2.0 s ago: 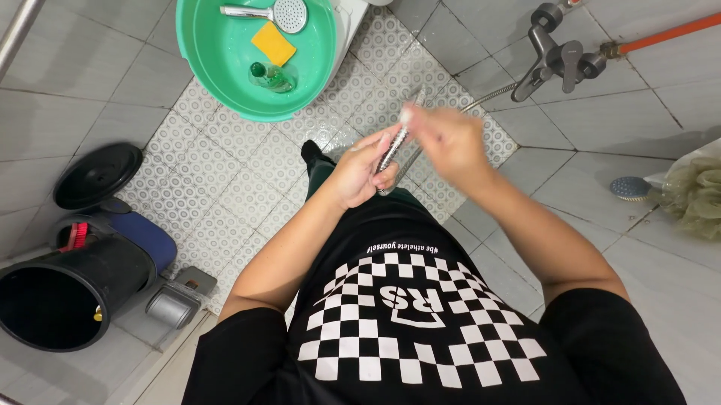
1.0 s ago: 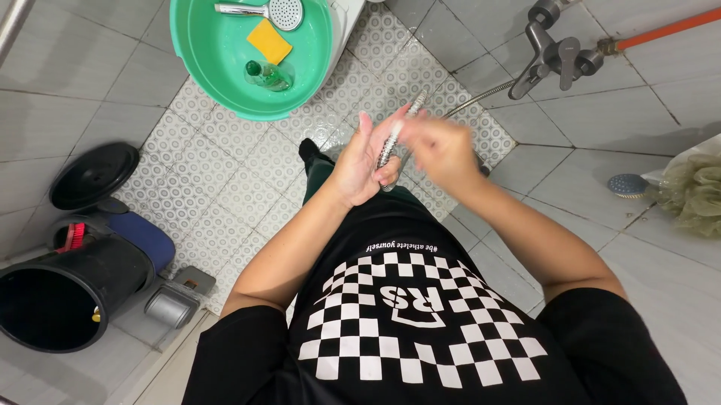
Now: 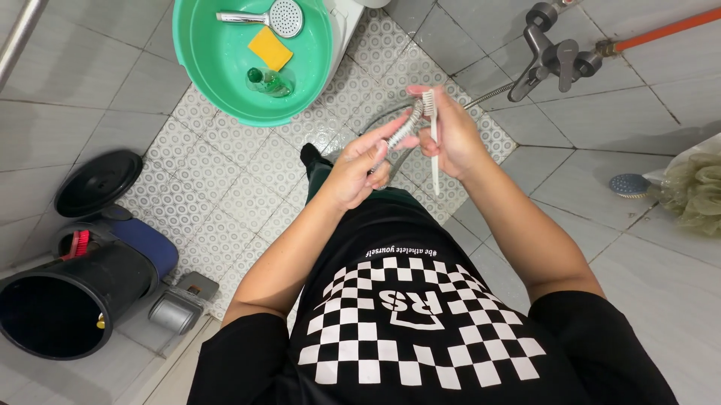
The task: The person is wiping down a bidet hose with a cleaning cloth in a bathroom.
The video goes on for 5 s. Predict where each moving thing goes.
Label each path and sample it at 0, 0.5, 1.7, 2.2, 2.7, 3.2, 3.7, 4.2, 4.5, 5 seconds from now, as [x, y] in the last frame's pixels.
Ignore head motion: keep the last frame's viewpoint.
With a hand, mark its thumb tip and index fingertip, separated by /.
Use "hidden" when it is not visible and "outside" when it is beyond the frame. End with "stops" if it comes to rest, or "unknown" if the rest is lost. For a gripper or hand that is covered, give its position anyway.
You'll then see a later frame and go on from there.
ribbed metal shower hose: [406, 127] [405, 123] [399, 120] [398, 124] [402, 100] [438, 113] [407, 86] [371, 114] [393, 92] [366, 94]
small white scrubbing brush: [434, 135] [433, 115] [384, 151] [377, 166] [437, 133] [465, 103] [421, 137] [417, 152] [425, 120] [401, 141]
left hand: [383, 141]/[402, 117] [387, 140]/[410, 146] [364, 122]/[410, 119] [356, 117]/[411, 117] [406, 161]/[417, 127] [390, 178]/[403, 149] [387, 56]/[402, 46] [357, 76]/[366, 62] [385, 131]/[401, 116] [328, 62]/[352, 56]
right hand: [442, 90]/[412, 92] [424, 84]/[415, 79] [391, 157]/[384, 149] [385, 172]/[380, 162] [419, 103]/[413, 90] [474, 50]/[470, 55] [400, 138]/[398, 115] [400, 159]/[395, 147] [416, 83]/[404, 62] [386, 136]/[386, 109]

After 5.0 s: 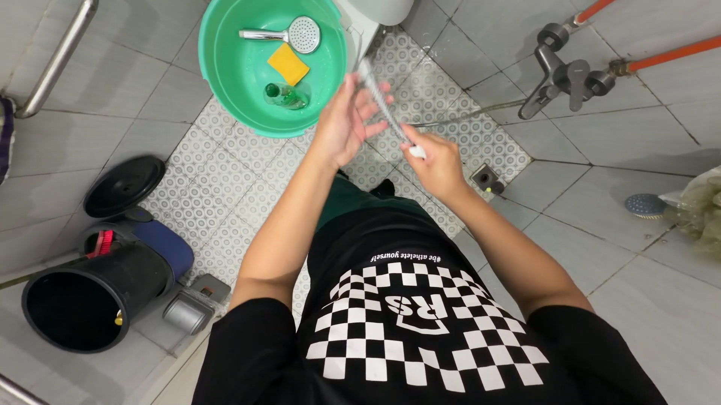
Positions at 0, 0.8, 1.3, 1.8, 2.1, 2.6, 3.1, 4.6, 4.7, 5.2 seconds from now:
ribbed metal shower hose: [383, 107] [429, 153] [420, 109] [390, 160] [391, 155] [383, 177] [403, 179] [434, 160] [433, 156] [429, 163]
small white scrubbing brush: [417, 152] [461, 155] [436, 161] [429, 157] [425, 155] [418, 151] hidden [456, 182] [456, 170] [449, 167]
left hand: [348, 78]/[371, 71] [404, 166]/[422, 167] [397, 177]/[418, 148] [400, 171]/[395, 147] [390, 164]/[386, 149] [364, 172]/[367, 168] [402, 195]/[392, 185] [421, 182]/[435, 177] [420, 181]/[432, 175] [433, 187]/[434, 169]
right hand: [402, 147]/[402, 121] [454, 135]/[447, 124] [419, 165]/[413, 143] [400, 148]/[398, 150] [403, 142]/[396, 165] [404, 146]/[410, 155] [419, 151]/[418, 152] [476, 131]/[442, 132] [466, 133]/[439, 134] [454, 142]/[446, 135]

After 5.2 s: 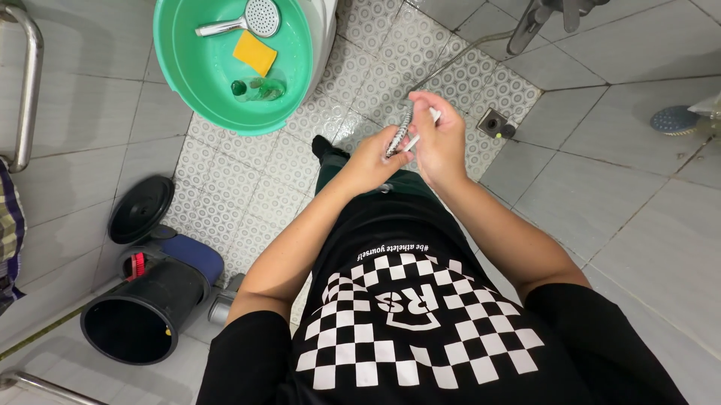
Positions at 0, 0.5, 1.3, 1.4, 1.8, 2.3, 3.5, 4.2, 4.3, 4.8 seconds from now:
ribbed metal shower hose: [400, 133] [406, 120] [407, 159] [405, 152] [400, 170] [409, 106] [421, 138] [404, 123] [412, 121] [417, 121]
small white scrubbing brush: [420, 133] [427, 120] [409, 128] [413, 125] [397, 138] [382, 184] [437, 115] [394, 170] [399, 152] [398, 150]
left hand: [410, 157]/[408, 137] [395, 138]/[413, 133] [397, 185]/[422, 150] [401, 168]/[418, 155] [383, 114]/[420, 141] [402, 100]/[419, 126] [413, 143]/[425, 160] [397, 97]/[431, 111] [390, 93]/[442, 116] [380, 95]/[437, 113]
right hand: [419, 106]/[410, 100] [436, 125]/[422, 115] [418, 135]/[409, 122] [423, 126]/[411, 116] [411, 140]/[398, 135] [391, 187]/[388, 176] [447, 95]/[431, 82] [402, 171]/[402, 156] [409, 158]/[405, 142] [410, 156]/[401, 143]

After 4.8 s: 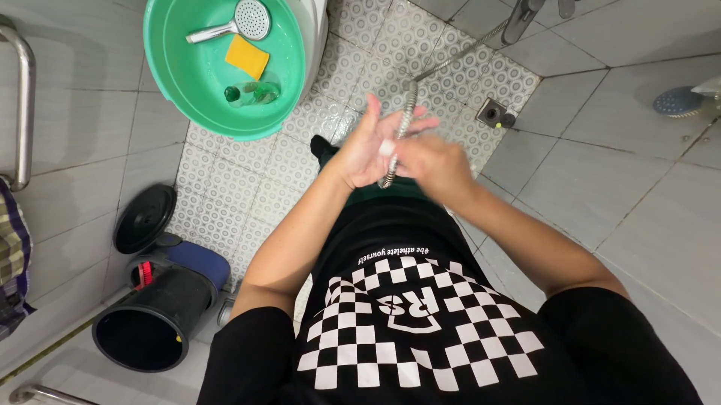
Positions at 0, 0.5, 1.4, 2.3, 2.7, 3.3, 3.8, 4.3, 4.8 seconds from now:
ribbed metal shower hose: [406, 118] [396, 111] [388, 118] [403, 112] [379, 122] [377, 140] [400, 126] [415, 97] [403, 148]
small white scrubbing brush: [388, 147] [388, 154] [385, 158] [418, 93] [396, 114] [393, 109] [410, 99] [389, 128] [408, 128]
left hand: [366, 94]/[425, 108] [381, 79]/[406, 82] [382, 80]/[402, 82] [387, 135]/[411, 131] [385, 140]/[395, 146] [380, 178]/[400, 121] [383, 158]/[411, 144] [398, 138]/[412, 136] [395, 171]/[416, 159]
right hand: [400, 153]/[391, 141] [396, 160]/[392, 147] [398, 161]/[388, 147] [421, 85]/[409, 71] [407, 106]/[389, 102] [399, 128]/[389, 109] [421, 90]/[409, 78] [401, 135]/[393, 123] [420, 134]/[413, 114]

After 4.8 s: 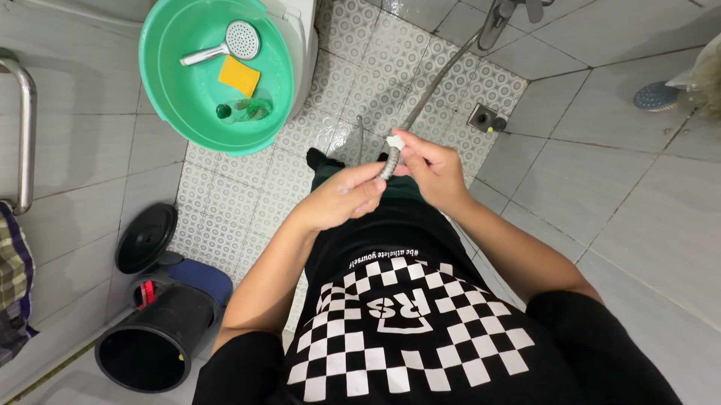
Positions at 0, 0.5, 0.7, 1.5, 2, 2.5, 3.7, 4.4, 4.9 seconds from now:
ribbed metal shower hose: [391, 161] [386, 157] [398, 134] [384, 90] [384, 91] [394, 84] [391, 91] [394, 103] [392, 109]
small white scrubbing brush: [395, 142] [393, 139] [431, 86] [402, 81] [399, 92] [490, 31] hidden [461, 55] [351, 149]
left hand: [382, 185]/[403, 172] [372, 181]/[390, 181] [365, 178]/[385, 179] [341, 142]/[359, 145] [335, 143]/[355, 151] [305, 152]/[334, 157] [300, 156]/[324, 166] [327, 158]/[345, 165] [328, 145]/[344, 152]
right hand: [408, 146]/[399, 128] [405, 141]/[396, 130] [432, 93]/[430, 83] [405, 88]/[401, 77] [401, 100]/[398, 89] [489, 36]/[493, 23] [500, 35]/[510, 42] [477, 63]/[474, 45] [361, 149]/[357, 142]

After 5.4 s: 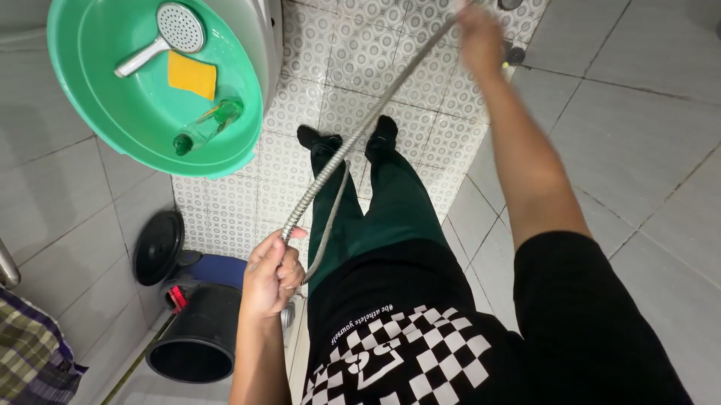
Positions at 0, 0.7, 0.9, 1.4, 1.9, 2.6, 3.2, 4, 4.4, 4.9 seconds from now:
ribbed metal shower hose: [347, 146] [342, 161] [348, 152] [346, 153] [322, 177] [344, 145] [358, 138] [349, 122] [358, 138] [343, 147]
small white scrubbing brush: [460, 7] [414, 73] [332, 168] [385, 95] [337, 153] outside [339, 155] [371, 115] [387, 96] [378, 95]
left hand: [275, 239]/[299, 234] [279, 233]/[303, 239] [278, 228]/[304, 234] [281, 234]/[305, 242] [276, 230]/[300, 235] [263, 239]/[288, 245] [284, 222]/[304, 229] [259, 225]/[285, 229] [306, 211]/[324, 216] [300, 216]/[307, 213]
right hand: [465, 15]/[461, 15] [419, 82]/[414, 73] [342, 172]/[331, 158] [389, 104]/[383, 86] [343, 162]/[335, 148] [464, 5]/outside [348, 163]/[339, 150] outside [396, 99]/[388, 85] [382, 105]/[379, 94]

